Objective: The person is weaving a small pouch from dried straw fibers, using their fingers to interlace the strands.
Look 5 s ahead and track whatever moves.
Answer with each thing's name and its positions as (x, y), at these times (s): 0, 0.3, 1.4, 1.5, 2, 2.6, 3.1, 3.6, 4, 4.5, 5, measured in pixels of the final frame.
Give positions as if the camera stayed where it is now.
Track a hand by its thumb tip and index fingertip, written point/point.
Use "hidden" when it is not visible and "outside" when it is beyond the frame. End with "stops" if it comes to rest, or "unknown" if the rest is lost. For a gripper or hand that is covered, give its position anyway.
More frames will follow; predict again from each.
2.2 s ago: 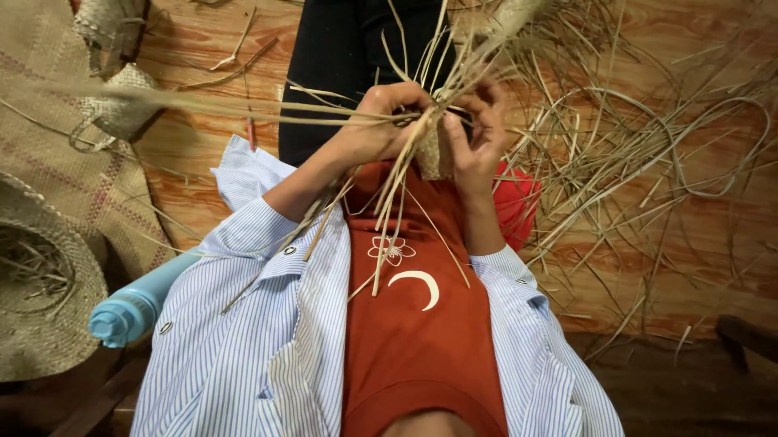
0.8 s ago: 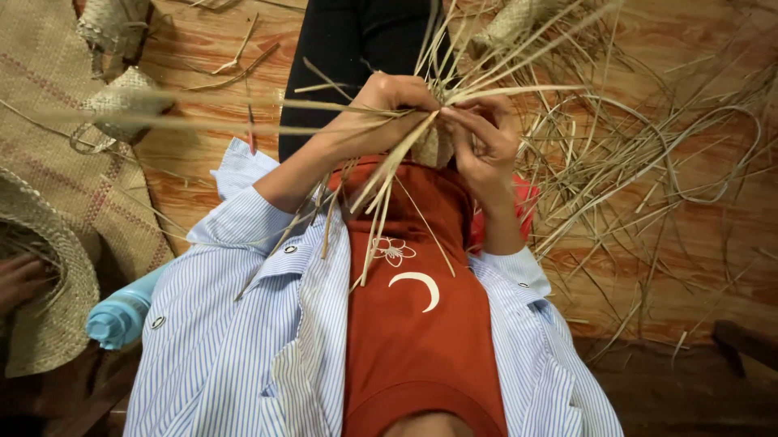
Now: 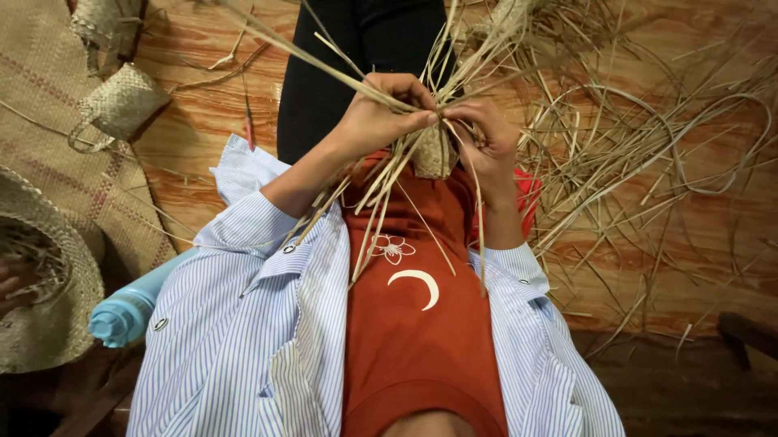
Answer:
unfinished woven straw pouch with loose strands: (434, 143) (436, 146) (433, 137) (431, 137) (431, 139) (436, 153) (430, 139) (440, 141) (431, 120) (427, 132) (433, 134)
left hand: (435, 121)/(435, 112) (438, 131)/(443, 118) (428, 120)/(427, 122) (425, 122)/(422, 126) (431, 126)/(429, 117) (434, 131)/(435, 114) (431, 126)/(426, 107) (431, 121)/(435, 82) (432, 93)/(437, 63) (427, 105)/(423, 104) (430, 108)/(423, 96)
right hand: (446, 123)/(447, 111) (443, 124)/(460, 113) (427, 137)/(429, 126) (426, 144)/(427, 129) (434, 140)/(437, 130) (447, 124)/(447, 117) (431, 144)/(435, 136) (471, 150)/(476, 140) (466, 116)/(474, 95) (436, 95)/(442, 92) (479, 100)/(499, 89)

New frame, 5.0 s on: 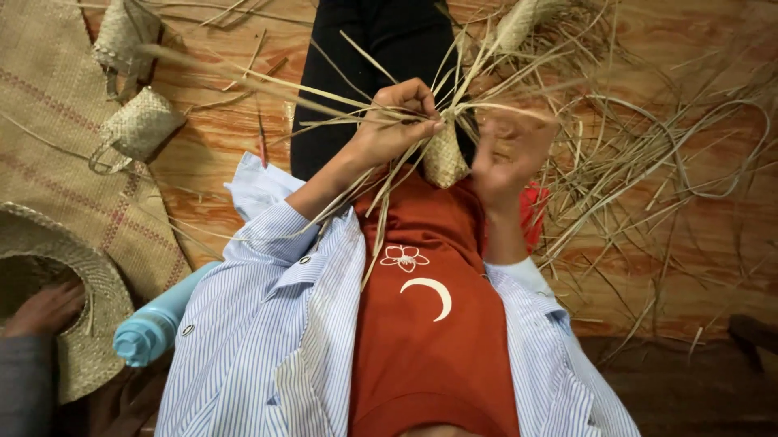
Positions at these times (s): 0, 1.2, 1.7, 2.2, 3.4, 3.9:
unfinished woven straw pouch with loose strands: (444, 152) (446, 141) (432, 133) (446, 142) (445, 139) (450, 148)
left hand: (440, 127)/(433, 116) (439, 106)/(438, 105) (427, 108)/(424, 110) (443, 126)/(431, 107) (447, 103)/(433, 75) (443, 122)/(433, 102)
right hand: (488, 118)/(508, 108) (447, 109)/(451, 108) (435, 127)/(435, 123) (433, 143)/(442, 132) (460, 136)/(476, 117) (460, 118)/(482, 77)

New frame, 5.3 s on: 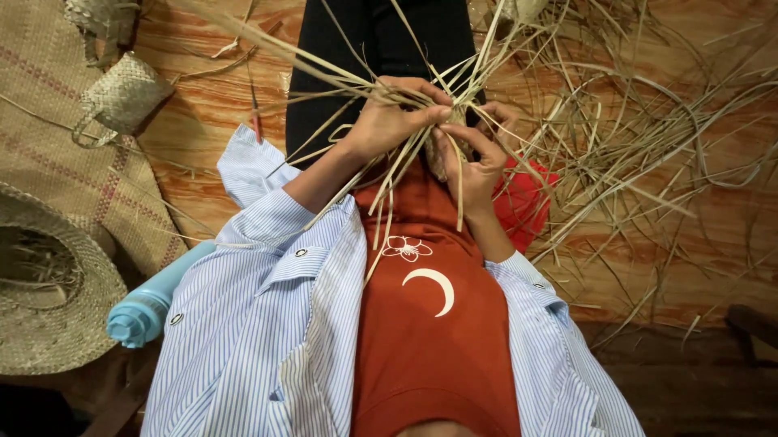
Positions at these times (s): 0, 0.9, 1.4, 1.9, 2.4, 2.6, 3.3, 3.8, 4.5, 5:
unfinished woven straw pouch with loose strands: (445, 140) (449, 146) (451, 146) (445, 131) (447, 140) (444, 139) (452, 149) (451, 147) (513, 96) (448, 139)
left hand: (448, 114)/(453, 104) (447, 121)/(445, 107) (448, 107)/(451, 104) (439, 102)/(432, 106) (440, 113)/(431, 92) (441, 111)/(433, 93) (455, 127)/(451, 97) (450, 143)/(456, 72) (433, 193)/(455, 172) (455, 132)/(465, 121)
right hand: (434, 135)/(441, 130) (459, 115)/(458, 106) (452, 108)/(456, 104) (438, 129)/(440, 123) (424, 145)/(447, 115) (427, 150)/(446, 112) (463, 111)/(469, 109) (453, 117)/(460, 110) (546, 94)/(542, 99) (452, 129)/(460, 125)

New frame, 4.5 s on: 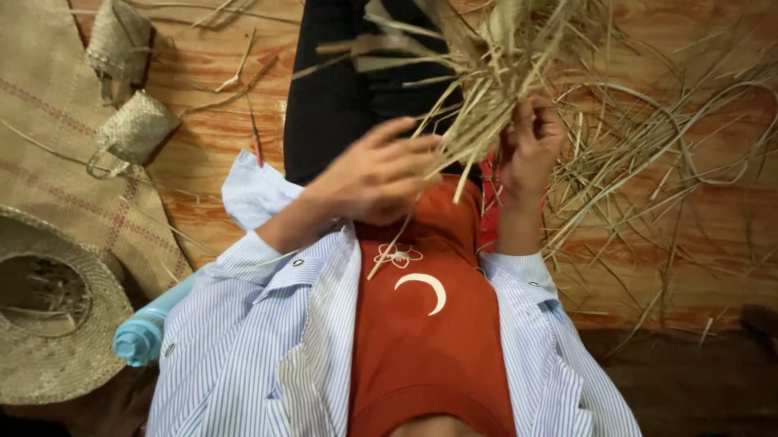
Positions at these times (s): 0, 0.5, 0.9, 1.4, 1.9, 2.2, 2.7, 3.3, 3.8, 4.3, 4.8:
unfinished woven straw pouch with loose strands: (496, 107) (436, 148) (437, 148) (434, 147) (434, 148) (434, 148) (427, 147) (434, 140) (431, 146) (432, 152) (441, 137)
left hand: (422, 199)/(442, 178) (441, 141)/(450, 131) (428, 131)/(434, 125) (425, 125)/(432, 121) (426, 126)/(435, 118) (428, 128)/(435, 120) (418, 128)/(427, 119) (424, 130)/(432, 121) (427, 134)/(428, 124) (429, 139)/(438, 122) (425, 121)/(417, 122)
right hand: (526, 104)/(523, 108) (440, 139)/(447, 135) (471, 83)/(475, 87) (484, 186)/(512, 188) (463, 119)/(469, 117) (455, 138)/(462, 152) (433, 140)/(449, 128) (417, 147)/(425, 154) (448, 135)/(453, 129) (422, 118)/(441, 110) (597, 179)/(655, 194)

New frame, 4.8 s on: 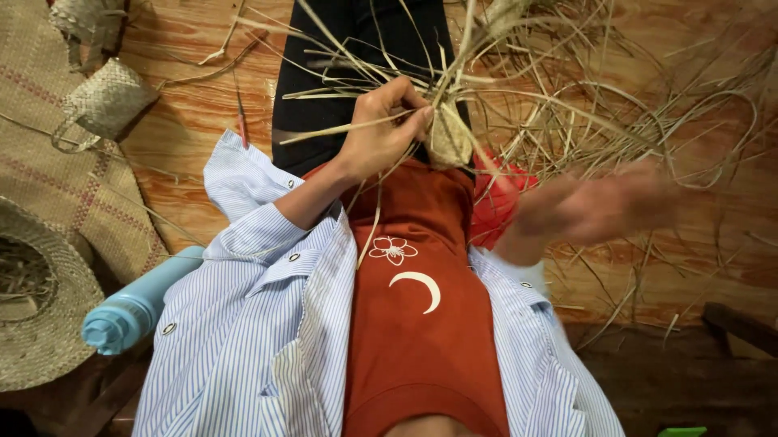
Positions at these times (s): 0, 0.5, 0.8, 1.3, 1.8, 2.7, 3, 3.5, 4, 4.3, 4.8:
unfinished woven straw pouch with loose strands: (446, 132) (446, 135) (447, 124) (453, 127) (445, 120) (438, 113) (433, 142) (424, 137) (426, 141) (427, 134) (425, 144)
left hand: (430, 115)/(422, 116) (432, 128)/(431, 127) (435, 112)/(435, 114) (441, 127)/(444, 115) (428, 124)/(437, 115) (430, 129)/(437, 103) (404, 129)/(414, 106) (406, 122)/(410, 118) (412, 118)/(417, 121) (413, 118)/(414, 123) (417, 132)/(421, 127)
right hand: (597, 180)/(656, 197) (458, 80)/(466, 72) (439, 134)/(434, 140) (429, 142)/(426, 148) (434, 144)/(439, 131) (435, 123)/(437, 103) (495, 57)/(499, 39) (440, 137)/(446, 140) (423, 125)/(430, 114) (417, 136)/(420, 138) (431, 127)/(435, 130)

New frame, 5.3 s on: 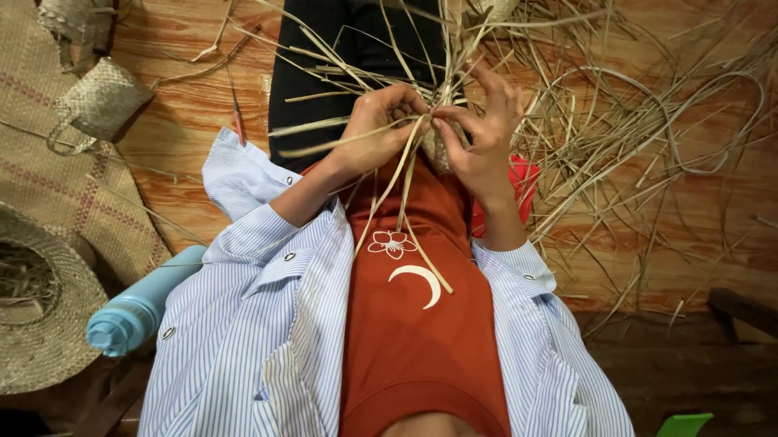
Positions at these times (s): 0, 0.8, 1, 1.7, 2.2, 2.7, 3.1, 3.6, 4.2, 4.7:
right hand: (433, 118)/(435, 118) (436, 118)/(439, 114) (437, 129)/(441, 124) (435, 119)/(445, 110) (420, 128)/(426, 134) (424, 128)/(425, 134) (416, 136)/(424, 121) (435, 118)/(442, 116) (436, 119)/(446, 113) (430, 135)/(433, 126)

